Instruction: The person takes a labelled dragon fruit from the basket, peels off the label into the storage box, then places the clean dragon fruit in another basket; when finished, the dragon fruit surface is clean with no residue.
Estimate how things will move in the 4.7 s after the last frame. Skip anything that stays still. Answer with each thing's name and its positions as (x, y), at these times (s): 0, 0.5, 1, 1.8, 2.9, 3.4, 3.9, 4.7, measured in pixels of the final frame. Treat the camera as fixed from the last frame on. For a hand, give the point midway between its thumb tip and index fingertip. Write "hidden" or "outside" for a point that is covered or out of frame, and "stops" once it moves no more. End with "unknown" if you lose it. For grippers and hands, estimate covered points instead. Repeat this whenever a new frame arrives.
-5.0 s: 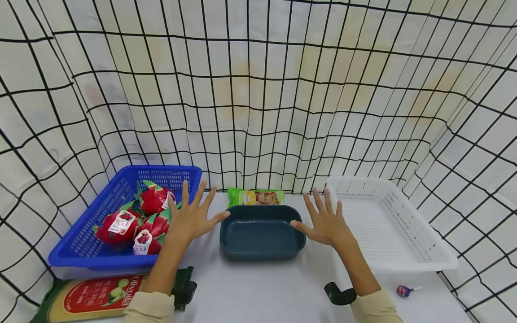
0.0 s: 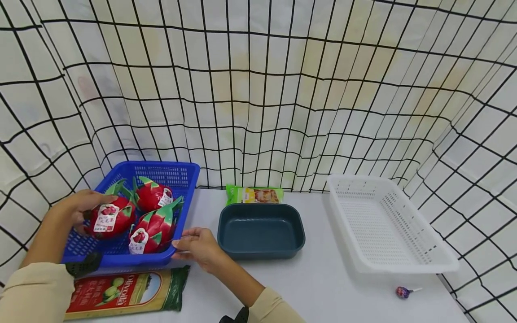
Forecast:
red dragon fruit: hidden hidden (122, 205) (188, 256) (248, 290) (257, 289) (259, 290) (254, 285)
white fruit label sticker: hidden hidden (113, 211) (177, 270) (252, 294) (262, 290) (267, 294) (262, 287)
right hand: (168, 238) (168, 239) (177, 238) (238, 235) (258, 254) (254, 262) (253, 272) (249, 273)

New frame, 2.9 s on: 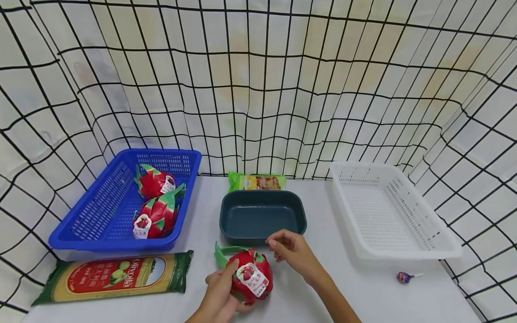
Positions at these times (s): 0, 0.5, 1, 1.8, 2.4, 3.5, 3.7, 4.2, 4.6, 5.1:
red dragon fruit: (249, 275) (258, 275) (260, 276) (255, 270) (255, 272) (254, 274) (255, 274) (254, 273) stops
white fruit label sticker: (253, 279) (263, 276) (268, 279) (262, 273) (263, 276) stops
left hand: (216, 264) (227, 266) (230, 262) (219, 257) (220, 256) (220, 254) (220, 254) (220, 254) (219, 252) (224, 251)
right hand: (259, 241) (255, 249) (253, 259) (250, 260) (249, 262) (250, 263) stops

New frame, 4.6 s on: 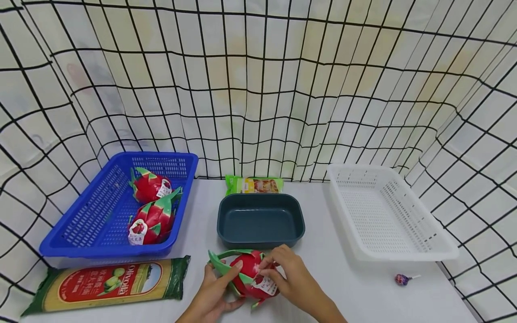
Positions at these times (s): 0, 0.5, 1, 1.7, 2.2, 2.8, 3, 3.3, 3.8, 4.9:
white fruit label sticker: (266, 284) (265, 282) (266, 280) (269, 275) (275, 277) (257, 220) (250, 217) (245, 218) (237, 221) (236, 224)
right hand: (251, 269) (252, 270) (255, 270) (266, 265) (264, 259) (253, 215) (246, 214) (241, 215) (233, 219) (231, 221)

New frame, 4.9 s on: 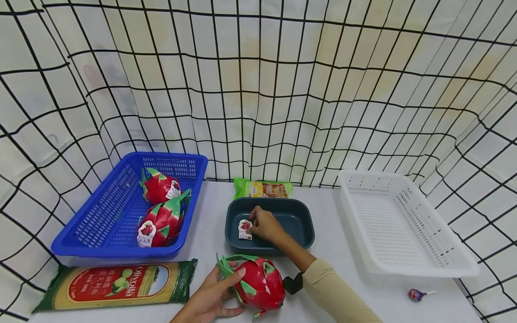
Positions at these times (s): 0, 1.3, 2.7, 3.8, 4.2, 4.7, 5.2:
red dragon fruit: (260, 284) (259, 284) (253, 280) (255, 264) (271, 265) (289, 252) (330, 230)
left hand: (228, 262) (229, 263) (226, 259) (237, 241) (255, 246) (272, 234) (313, 217)
right hand: (239, 225) (233, 228) (242, 233) (376, 200) (454, 233) (444, 236) (445, 238)

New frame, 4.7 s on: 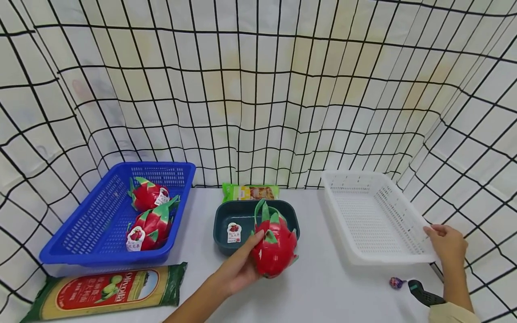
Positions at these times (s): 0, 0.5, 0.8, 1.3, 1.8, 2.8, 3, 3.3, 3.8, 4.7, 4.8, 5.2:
red dragon fruit: (273, 248) (310, 224) (335, 219) (380, 217) (380, 233) (377, 239) (377, 240) (377, 240) (380, 242) (371, 239) stops
left hand: (257, 231) (294, 213) (321, 207) (369, 207) (370, 228) (373, 238) (375, 237) (375, 237) (376, 232) (323, 257) (312, 258) (261, 230)

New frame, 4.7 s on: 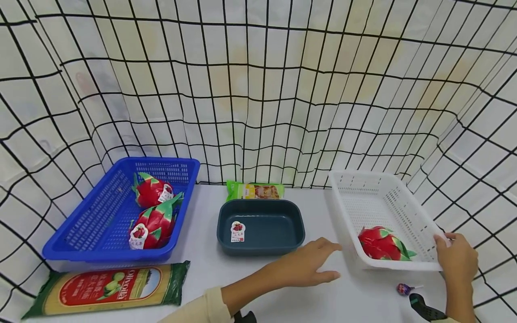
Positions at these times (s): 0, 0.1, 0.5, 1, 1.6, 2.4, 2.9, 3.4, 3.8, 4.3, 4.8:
red dragon fruit: (154, 226) (154, 226) (154, 226) (154, 226) (154, 226) (154, 228) (152, 229) (153, 228) (151, 225) (155, 210) (162, 202)
left hand: (330, 262) (318, 262) (267, 233) (193, 189) (143, 182) (145, 213) (146, 218) (148, 218) (149, 212) (151, 196) (153, 186)
right hand: (432, 236) (433, 236) (424, 227) (328, 203) (196, 238) (168, 233) (166, 233) (166, 234) (165, 234) (167, 233) (173, 231)

